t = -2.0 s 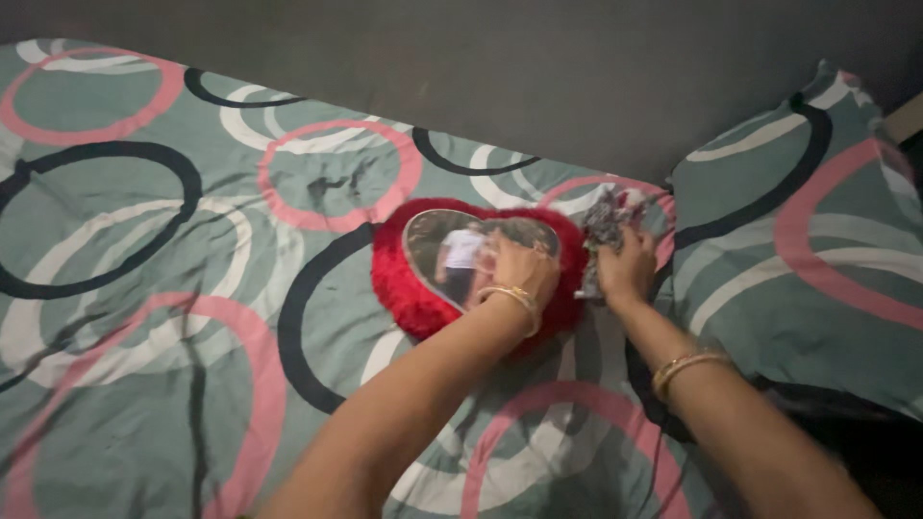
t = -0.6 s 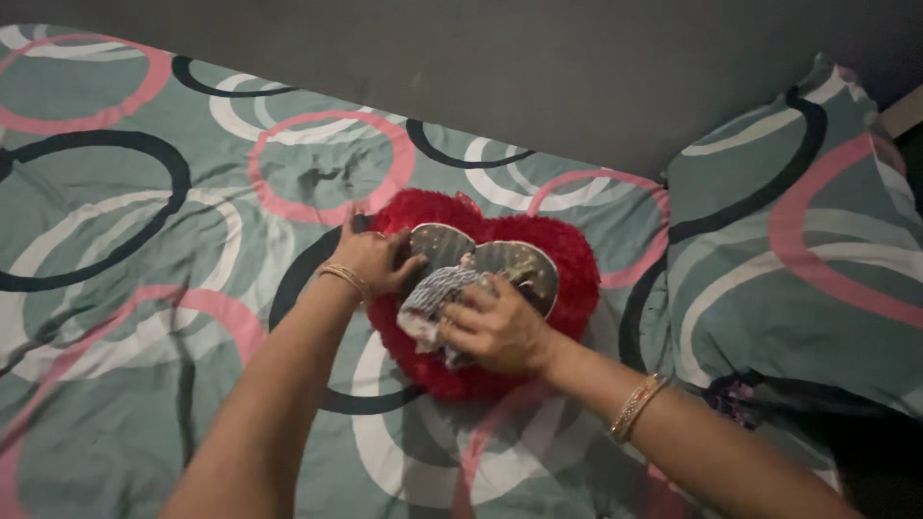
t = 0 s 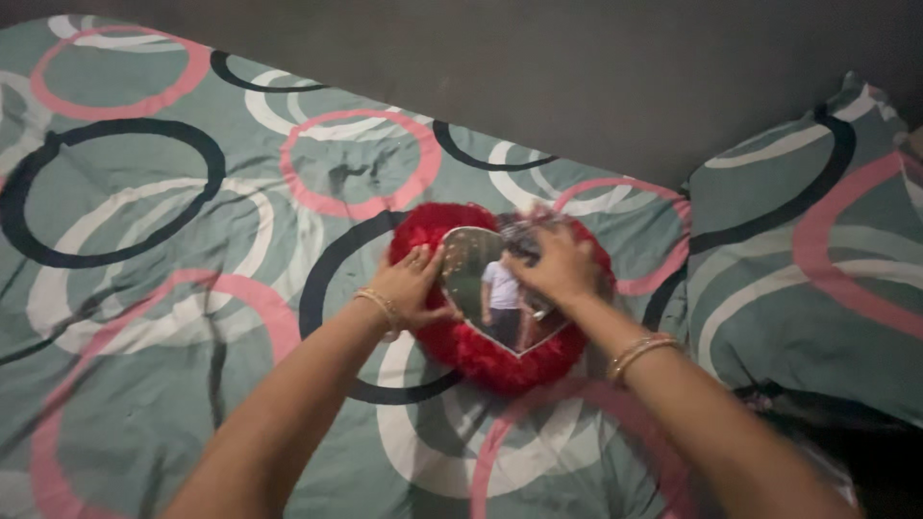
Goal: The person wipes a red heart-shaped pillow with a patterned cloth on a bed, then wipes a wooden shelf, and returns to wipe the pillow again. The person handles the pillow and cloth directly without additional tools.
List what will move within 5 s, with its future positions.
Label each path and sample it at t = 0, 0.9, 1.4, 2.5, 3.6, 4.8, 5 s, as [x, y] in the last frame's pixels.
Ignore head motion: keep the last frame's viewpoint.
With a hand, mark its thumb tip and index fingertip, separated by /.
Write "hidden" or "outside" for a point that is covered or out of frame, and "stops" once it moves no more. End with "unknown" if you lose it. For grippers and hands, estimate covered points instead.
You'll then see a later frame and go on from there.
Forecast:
red heart pillow with photo: [502, 293] [484, 286] [480, 287] [474, 280] [490, 282] [478, 296] [478, 306]
crumpled patterned cloth: [537, 245] [473, 326] [543, 243] [435, 227] [583, 251] [581, 217] [519, 218]
left hand: [458, 316]/[442, 243] [418, 322]/[421, 247] [429, 322]/[430, 244] [423, 314]/[414, 246] [503, 244]/[491, 205] [482, 251]/[482, 243] [479, 267]/[481, 260]
right hand: [512, 262]/[531, 231] [494, 349]/[460, 352] [549, 268]/[536, 229] [444, 238]/[424, 225] [591, 265]/[588, 237] [576, 246]/[572, 207] [524, 237]/[503, 214]

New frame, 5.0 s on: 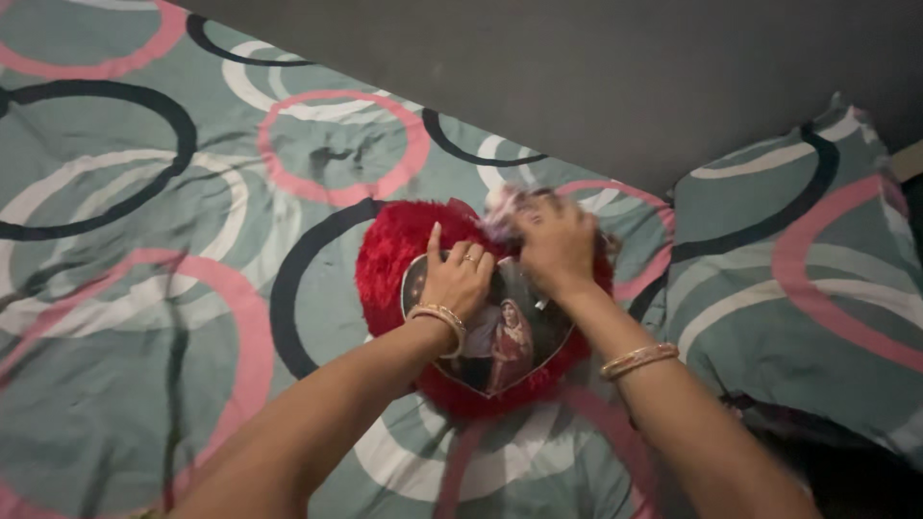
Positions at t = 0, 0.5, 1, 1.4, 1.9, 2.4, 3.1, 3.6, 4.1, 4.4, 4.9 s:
red heart pillow with photo: [479, 306] [478, 309] [486, 307] [482, 303] [445, 248] [441, 218] [445, 284] [441, 274] [442, 271] [449, 253] [441, 259]
crumpled patterned cloth: [526, 219] [583, 246] [604, 287] [601, 301] [566, 190] [498, 154] [563, 261] [530, 312] [538, 267] [488, 317] [507, 234]
left hand: [482, 266]/[484, 259] [501, 290]/[502, 273] [534, 289]/[523, 244] [506, 275]/[514, 257] [457, 183]/[462, 178] [457, 198]/[463, 187] [483, 270]/[458, 218] [463, 250]/[438, 216] [405, 333]/[444, 284] [442, 282]/[461, 238] [424, 276]/[395, 208]
right hand: [530, 238]/[510, 214] [585, 252]/[577, 222] [602, 293]/[606, 262] [608, 307]/[624, 283] [567, 221]/[565, 180] [502, 190]/[480, 160] [554, 275]/[559, 246] [547, 343]/[534, 303] [516, 304]/[531, 258] [484, 349]/[491, 299] [503, 255]/[513, 212]

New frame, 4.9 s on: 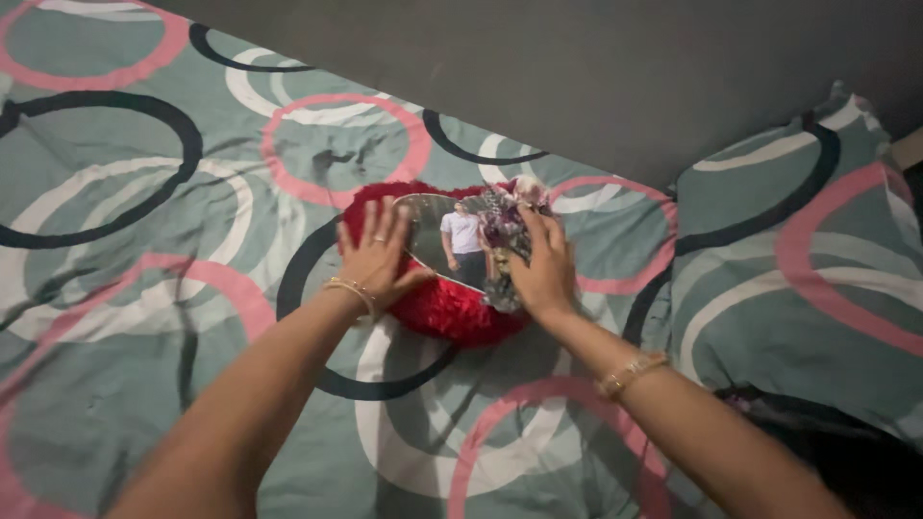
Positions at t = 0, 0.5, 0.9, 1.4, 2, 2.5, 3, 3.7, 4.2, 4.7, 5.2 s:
red heart pillow with photo: [447, 259] [447, 265] [481, 260] [508, 259] [528, 264] [515, 278] [501, 264] [477, 257] [461, 241] stops
crumpled patterned cloth: [513, 234] [460, 268] [459, 225] [510, 192] [530, 223] [507, 232] [468, 226] [441, 361] [347, 305] [315, 282] [327, 298]
left hand: [430, 277]/[401, 208] [375, 249]/[351, 246] [408, 237]/[416, 210] [479, 204]/[461, 167] [493, 182]/[509, 178] [429, 142]/[463, 147] [417, 201]/[424, 202] [424, 246]/[389, 201] [346, 245]/[315, 205] [264, 228]/[223, 199] [354, 228]/[311, 191]
right hand: [510, 255]/[520, 211] [463, 331]/[436, 292] [470, 266]/[446, 227] [520, 264]/[503, 222] [534, 268]/[530, 254] [473, 280]/[482, 266] [429, 282]/[413, 265] [448, 399]/[445, 395] [351, 352]/[338, 345] [317, 319]/[279, 302] [406, 247]/[401, 182]

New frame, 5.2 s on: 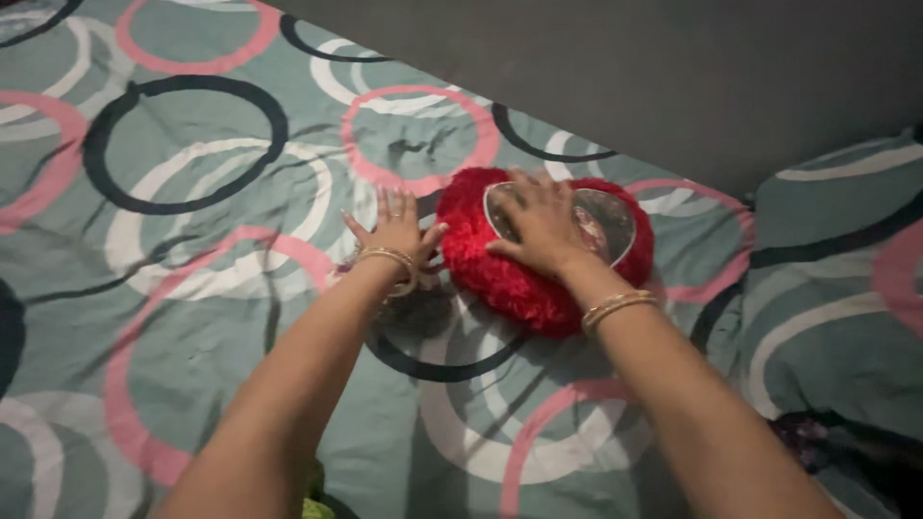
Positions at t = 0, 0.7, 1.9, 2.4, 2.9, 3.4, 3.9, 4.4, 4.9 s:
red heart pillow with photo: [548, 245] [544, 260] [718, 229] [826, 294] [803, 311] [799, 314] [815, 325] [834, 299] [811, 300]
left hand: [443, 229]/[406, 192] [504, 226]/[473, 214] [651, 222]/[601, 150] [753, 255]/[733, 175] [740, 313]/[756, 265] [767, 351]/[726, 283] [799, 380]/[739, 306] [783, 325]/[789, 258] [697, 301]/[704, 245]
right hand: [490, 250]/[491, 189] [609, 233]/[656, 225] [737, 284]/[868, 248] [790, 377]/outside [815, 308]/[919, 277] [794, 302]/[852, 274] [835, 311]/[903, 291] [851, 296]/[914, 275] [770, 259]/[791, 227]

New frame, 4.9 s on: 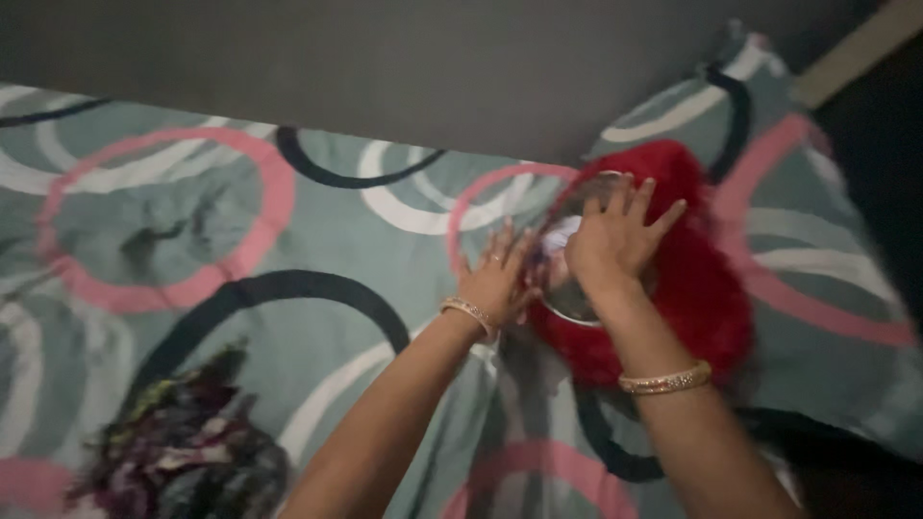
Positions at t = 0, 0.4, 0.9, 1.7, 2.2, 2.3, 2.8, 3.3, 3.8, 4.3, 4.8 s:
left hand: [535, 297]/[526, 232] [393, 265]/[392, 206] [367, 270]/[352, 207] [415, 276]/[440, 210] [737, 451]/[860, 332] [872, 466]/outside unknown
right hand: [589, 235]/[600, 195] [469, 207]/[480, 174] [434, 237]/[458, 199] [575, 289]/[620, 231] outside outside outside unknown

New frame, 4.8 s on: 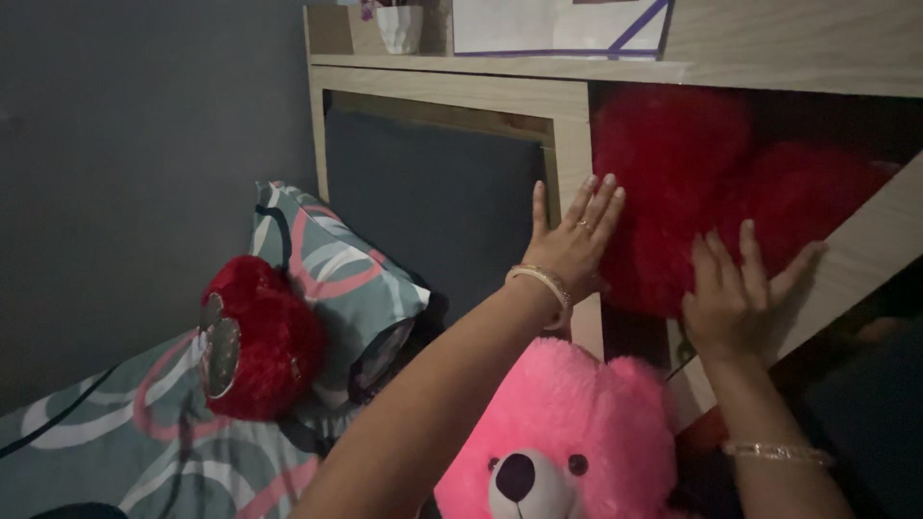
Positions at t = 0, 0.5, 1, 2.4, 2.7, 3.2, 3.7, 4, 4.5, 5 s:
crumpled patterned cloth: outside outside outside outside outside outside outside [13, 480] [88, 493] [71, 509]
plain red heart pillow: [714, 199] [637, 205] [451, 190] [18, 498] outside outside outside outside [67, 517] outside
left hand: [605, 294]/[618, 195] [508, 257]/[542, 190] [385, 305]/[356, 193] outside outside outside outside [47, 439]/[26, 419] [114, 452]/[84, 433] [108, 503]/[104, 476]
right hand: [707, 276]/[706, 254] [632, 250]/[631, 241] [456, 223]/[454, 219] [69, 475]/[65, 466] outside/[110, 487] outside/[120, 489] outside/[119, 473] [64, 461]/[105, 382] [133, 482]/[98, 443] outside/[88, 515]

